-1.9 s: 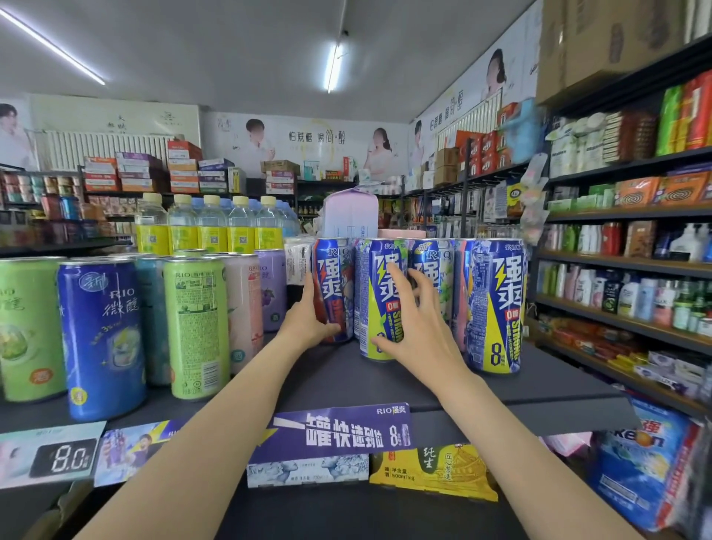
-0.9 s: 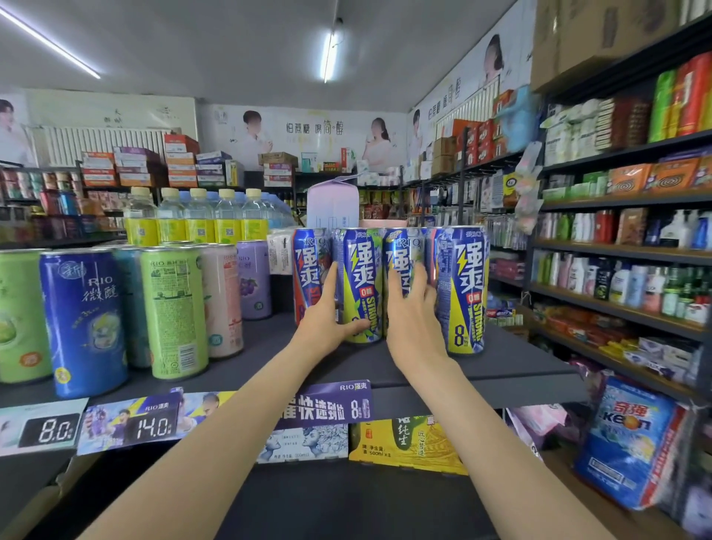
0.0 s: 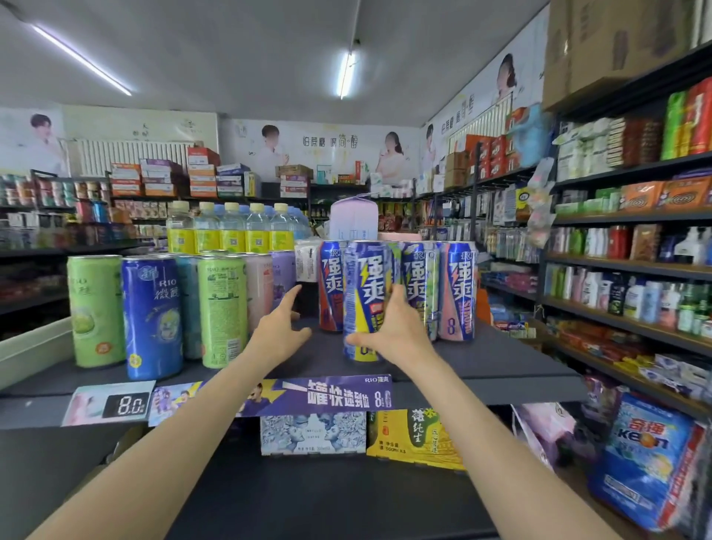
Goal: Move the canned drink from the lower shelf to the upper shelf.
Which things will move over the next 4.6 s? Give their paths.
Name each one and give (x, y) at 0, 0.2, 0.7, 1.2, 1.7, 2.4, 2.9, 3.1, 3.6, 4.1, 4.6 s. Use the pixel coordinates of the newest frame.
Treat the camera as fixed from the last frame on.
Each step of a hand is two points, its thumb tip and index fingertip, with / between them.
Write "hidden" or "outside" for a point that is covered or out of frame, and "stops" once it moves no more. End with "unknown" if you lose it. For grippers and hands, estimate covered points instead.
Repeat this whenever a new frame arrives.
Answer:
blue and yellow Strong can: (367, 301) (341, 297) (340, 294) (339, 291) (339, 285) (326, 272) stops
green RIO can: (222, 312) (222, 312) (222, 312) (222, 312) (222, 312) (222, 312) (222, 312) (221, 311) (305, 309) (343, 307) (343, 307)
left hand: (309, 329)/(298, 283) (299, 334)/(290, 285) (354, 330)/(321, 281) (353, 326)/(317, 279) (389, 328)/(360, 250) (327, 304)/(328, 260) (169, 290)/(160, 251) (168, 294)/(162, 256) (170, 295)/(165, 259) stops
right hand: (345, 336)/(385, 289) (318, 332)/(361, 285) (377, 314)/(418, 257) (373, 317)/(403, 278) (442, 314)/(473, 252) (415, 302)/(433, 252) (218, 322)/(261, 272) (184, 335)/(243, 286) (272, 341)/(316, 297) (237, 309)/(267, 273) (257, 317)/(293, 292)

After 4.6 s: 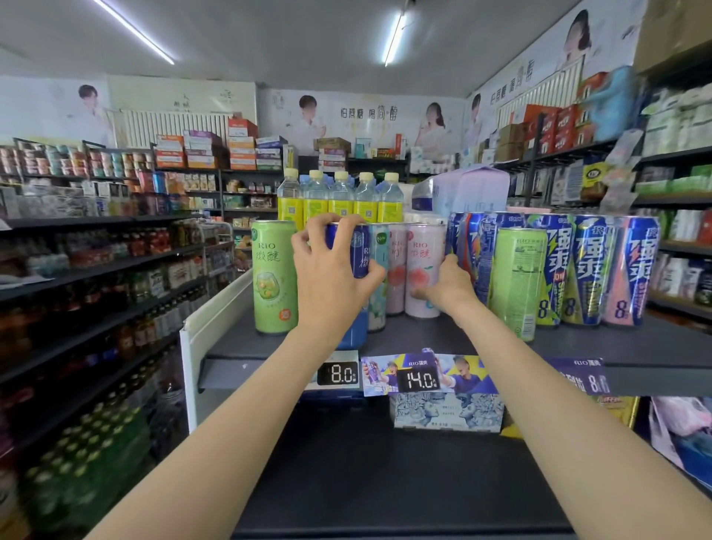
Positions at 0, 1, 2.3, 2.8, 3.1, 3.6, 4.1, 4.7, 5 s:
blue RIO can: (347, 287) (347, 285) (346, 286) (347, 285) (346, 285) (346, 286) (359, 285) (387, 283) (394, 278)
pale pink peach RIO can: (424, 271) (415, 263) (438, 270) (436, 267) (457, 264) (457, 264) (457, 264) (457, 264) (467, 265)
teal RIO can: (377, 277) (377, 277) (377, 277) (377, 277) (377, 277) (405, 275) (396, 273) (405, 270) hidden
left hand: (370, 259)/(358, 224) (369, 257)/(358, 223) (370, 258)/(359, 223) (370, 257)/(359, 220) (373, 270)/(360, 213) (361, 307)/(319, 238) (373, 307)/(335, 241) (392, 322)/(360, 248) (399, 313)/(367, 247)
right hand: (410, 290)/(440, 265) (406, 281)/(425, 270) (423, 291)/(441, 270) (420, 291)/(438, 272) (397, 262)/(418, 227) (386, 290)/(420, 240) (391, 309)/(414, 294) (423, 299)/(433, 279) (413, 302)/(439, 282)

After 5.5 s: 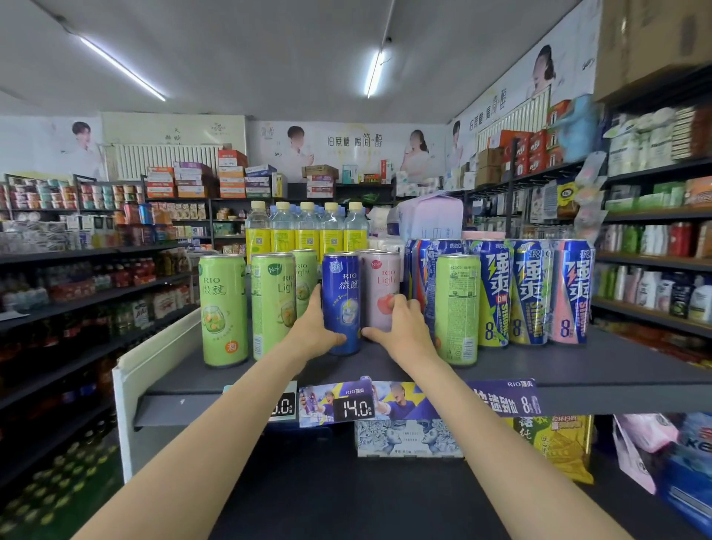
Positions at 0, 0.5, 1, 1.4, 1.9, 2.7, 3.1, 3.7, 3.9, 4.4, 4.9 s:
green RIO can: (457, 310) (457, 310) (457, 310) (457, 310) (457, 310) (457, 310) (454, 308) (339, 302) (341, 302) (338, 300) (334, 299)
blue RIO can: (342, 303) (344, 302) (346, 300) (343, 295) (342, 290) (332, 288) (332, 288) (332, 288) (332, 288) (332, 288) hidden
left hand: (346, 338)/(318, 283) (349, 338)/(325, 287) (347, 332)/(326, 280) (344, 325)/(326, 278) (339, 319)/(319, 270) (340, 313)/(334, 267) (281, 298)/(282, 260) (277, 291)/(261, 256) stops
right hand: (360, 329)/(386, 309) (368, 332)/(389, 310) (366, 335)/(389, 310) (370, 316)/(395, 280) (379, 301)/(400, 268) (381, 305)/(388, 267) (423, 297)/(448, 246) (319, 304)/(332, 249) (344, 304)/(338, 245) (332, 296)/(341, 253) (325, 292)/(337, 257)

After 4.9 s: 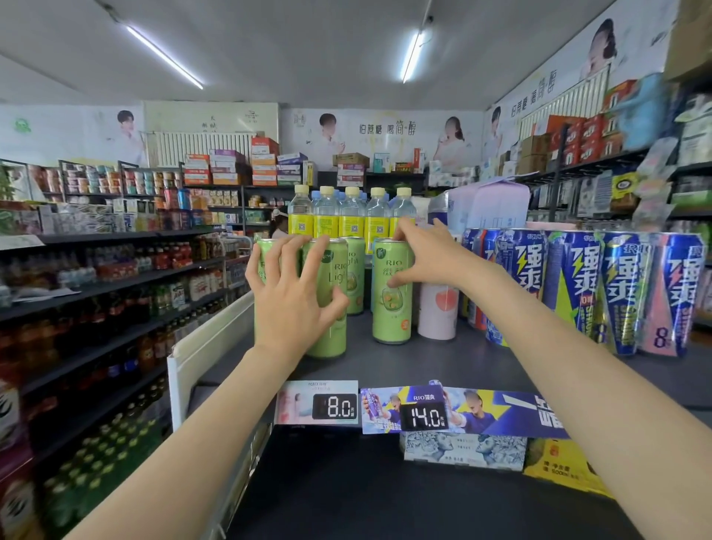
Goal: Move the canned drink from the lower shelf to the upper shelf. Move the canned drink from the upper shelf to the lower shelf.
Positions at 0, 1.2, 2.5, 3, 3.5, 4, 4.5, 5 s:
green RIO can: (325, 298) (327, 298) (457, 300) stops
green RIO can: (264, 278) (264, 278) (285, 294) (281, 290) stops
bright pink RIO can: hidden hidden (329, 289) (329, 289) (339, 289) (344, 228) (350, 281) (355, 280)
left hand: (333, 280)/(319, 241) (334, 282)/(320, 243) (306, 302)/(267, 231) (300, 297)/(262, 231) (300, 297)/(260, 232) (327, 221)/(349, 242) (364, 272)/(338, 257) (371, 275)/(339, 250)
right hand: (382, 284)/(396, 245) (389, 287)/(387, 233) (386, 251)/(391, 218) (314, 277)/(327, 243) (317, 274)/(331, 233) (349, 231)/(381, 200) (398, 265)/(386, 229) (397, 260)/(385, 234)

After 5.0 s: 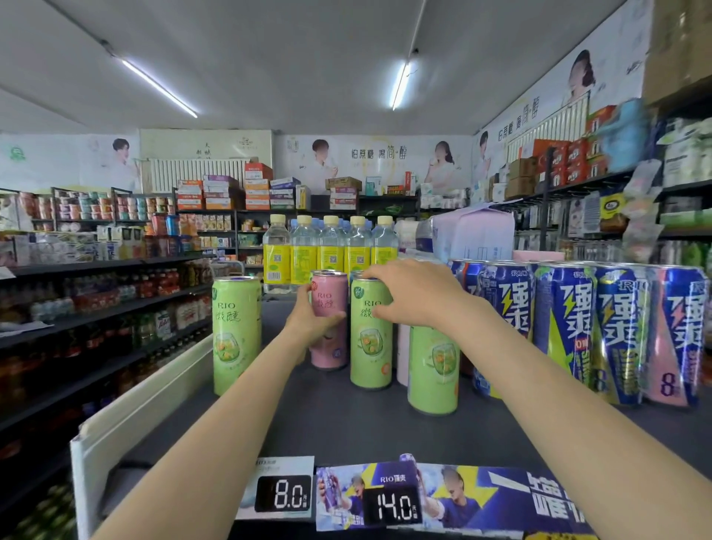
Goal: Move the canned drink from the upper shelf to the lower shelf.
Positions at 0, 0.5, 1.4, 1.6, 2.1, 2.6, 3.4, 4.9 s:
green RIO can: (434, 353) (434, 353) (348, 331) (321, 331) (326, 333) stops
green RIO can: (237, 335) (237, 335) (242, 333) (242, 335) (268, 333) (291, 329) stops
bright pink RIO can: (328, 320) (331, 319) (315, 327) hidden hidden hidden hidden hidden
left hand: (346, 313)/(313, 286) (348, 322)/(321, 291) (254, 345)/(210, 274) (259, 355)/(205, 294) (285, 362)/(246, 291) (303, 366)/(272, 296) stops
right hand: (369, 301)/(356, 270) (373, 298)/(359, 270) (334, 307)/(339, 257) (305, 312)/(313, 267) (324, 300)/(336, 275) (322, 298)/(337, 275) (305, 284)/(324, 254) (319, 313)/(326, 274)

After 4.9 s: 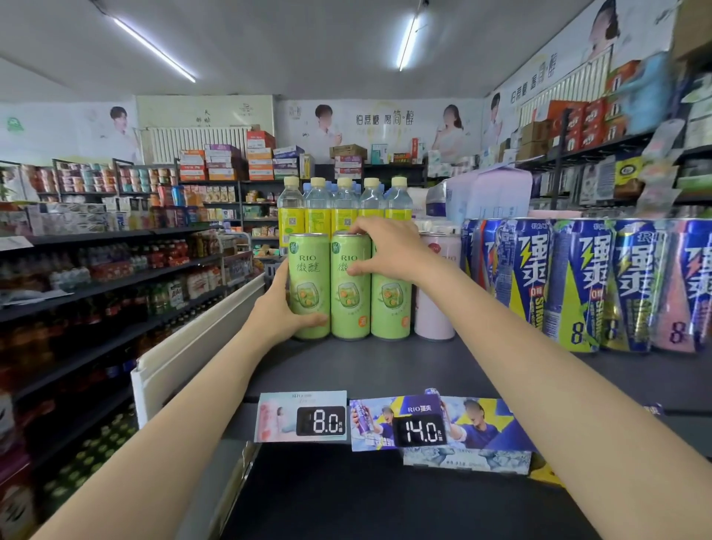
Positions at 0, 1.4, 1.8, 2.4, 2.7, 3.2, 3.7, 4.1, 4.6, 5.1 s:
yellow beer multipack: (551, 470) (551, 470) (551, 470) (551, 470) (551, 470) (551, 470) (551, 470) (551, 470) (551, 470) (636, 447)
left hand: (328, 320)/(295, 259) (355, 311)/(305, 224) (353, 312)/(305, 231) (351, 314)/(304, 234) (351, 313)/(305, 232) (350, 317)/(305, 234) (340, 312)/(305, 236) (365, 337)/(361, 291) outside/(531, 481) (606, 508)/(582, 448)
right hand: (341, 268)/(346, 231) (429, 302)/(457, 258) (426, 316)/(446, 279) (419, 315)/(441, 284) (414, 314)/(448, 284) (417, 313)/(445, 285) (423, 320)/(450, 293) (503, 343)/(516, 299) outside/(669, 489) (628, 459)/(674, 436)

